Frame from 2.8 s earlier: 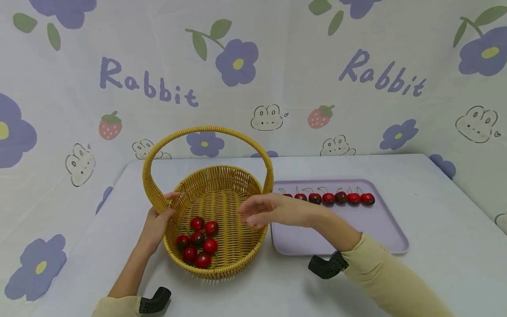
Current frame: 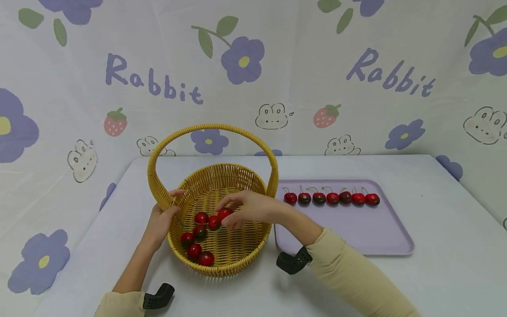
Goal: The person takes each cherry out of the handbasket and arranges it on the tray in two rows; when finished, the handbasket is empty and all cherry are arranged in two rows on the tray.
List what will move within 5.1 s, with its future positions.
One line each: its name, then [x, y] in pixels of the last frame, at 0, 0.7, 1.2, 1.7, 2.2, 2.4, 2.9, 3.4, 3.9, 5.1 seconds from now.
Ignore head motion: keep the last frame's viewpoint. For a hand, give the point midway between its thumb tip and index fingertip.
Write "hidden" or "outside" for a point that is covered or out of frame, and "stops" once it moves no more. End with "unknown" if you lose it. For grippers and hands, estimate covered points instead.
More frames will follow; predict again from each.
red cherry: [225, 215] [243, 211] [267, 226] [296, 217] [305, 217] [305, 218] [300, 220] stops
right hand: [228, 212] [244, 208] [266, 220] [296, 209] [302, 211] [300, 212] [298, 211] stops

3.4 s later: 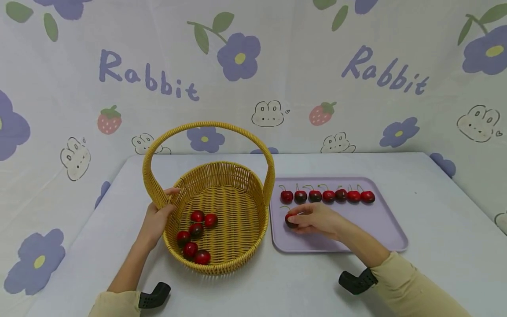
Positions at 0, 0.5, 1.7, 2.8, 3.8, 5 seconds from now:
right hand: [290, 212] [290, 211] [291, 211] [297, 198] [247, 213] [207, 241]

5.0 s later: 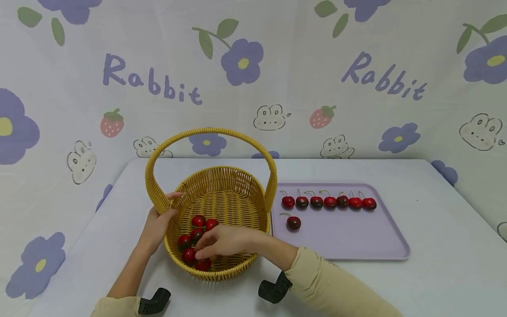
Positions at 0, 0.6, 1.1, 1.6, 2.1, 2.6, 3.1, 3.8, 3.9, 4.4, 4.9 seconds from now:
red cherry: [203, 263] [203, 263] [208, 238] [224, 224] [246, 225] [271, 230] [301, 230] [311, 230] [311, 230] [308, 228] [307, 226]
right hand: [208, 246] [210, 256] [213, 231] [227, 218] [247, 219] [273, 222] [301, 223] [310, 222] [309, 222] [306, 220] [307, 218]

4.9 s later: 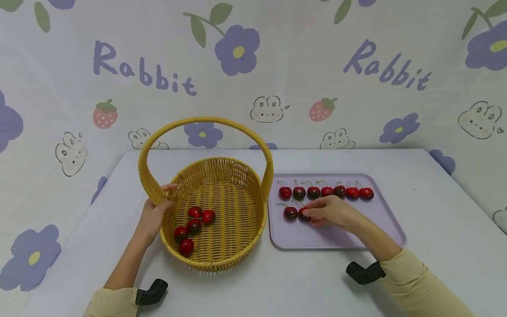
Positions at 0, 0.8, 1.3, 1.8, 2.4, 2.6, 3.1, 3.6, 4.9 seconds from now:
right hand: [304, 207] [306, 204] [312, 196] [292, 200] [251, 199] [242, 195] [228, 193] [219, 196] [214, 216]

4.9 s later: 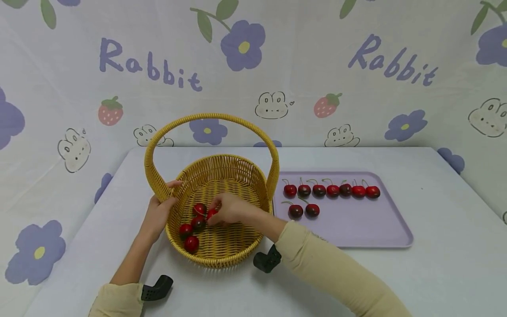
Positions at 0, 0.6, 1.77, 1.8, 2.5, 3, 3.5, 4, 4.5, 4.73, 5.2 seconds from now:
red cherry: [212, 215] [215, 212] [258, 214] [260, 214] [308, 215] [327, 212] [327, 214] [326, 213] stops
right hand: [218, 213] [221, 207] [261, 207] [262, 207] [307, 207] [325, 204] [325, 206] [323, 204] stops

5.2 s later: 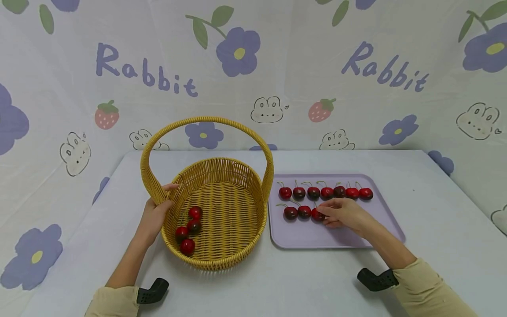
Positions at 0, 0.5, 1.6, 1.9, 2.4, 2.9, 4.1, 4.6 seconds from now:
red cherry: [187, 247] [187, 247] [187, 247] [187, 247] [187, 247] [187, 247] [188, 247] [195, 227]
right hand: [316, 204] [323, 197] [279, 205] [260, 207] [229, 213] [210, 224] [195, 239] [203, 218]

